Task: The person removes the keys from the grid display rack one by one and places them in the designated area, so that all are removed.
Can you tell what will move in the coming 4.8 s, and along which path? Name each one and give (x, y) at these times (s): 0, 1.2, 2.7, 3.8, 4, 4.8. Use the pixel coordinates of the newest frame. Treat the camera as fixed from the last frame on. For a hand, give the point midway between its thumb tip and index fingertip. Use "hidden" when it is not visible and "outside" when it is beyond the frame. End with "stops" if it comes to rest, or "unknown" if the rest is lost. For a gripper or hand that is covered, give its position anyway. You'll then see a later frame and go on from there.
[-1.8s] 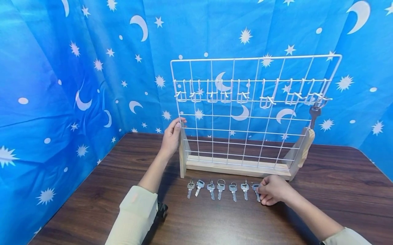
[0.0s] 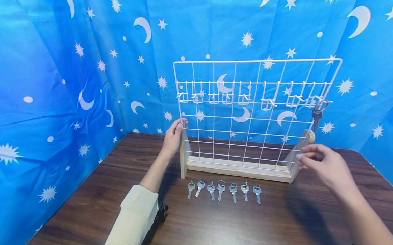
silver key with ring: (317, 116) (314, 117) (328, 115) (311, 136) (307, 138) (293, 150)
right hand: (301, 153) (318, 116) (328, 117) (313, 135) (309, 137) (296, 149)

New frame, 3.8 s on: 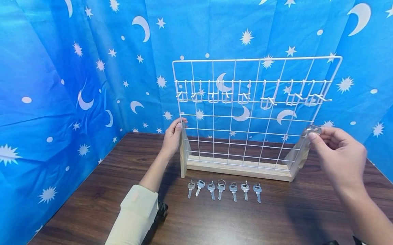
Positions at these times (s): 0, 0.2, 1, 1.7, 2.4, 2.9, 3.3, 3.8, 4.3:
silver key with ring: (311, 135) (307, 137) (293, 149) (286, 161) (280, 169) (275, 176) (271, 185) (269, 192) (271, 194)
right hand: (313, 134) (309, 136) (296, 148) (288, 159) (283, 167) (276, 176) (273, 184) (272, 191) (274, 194)

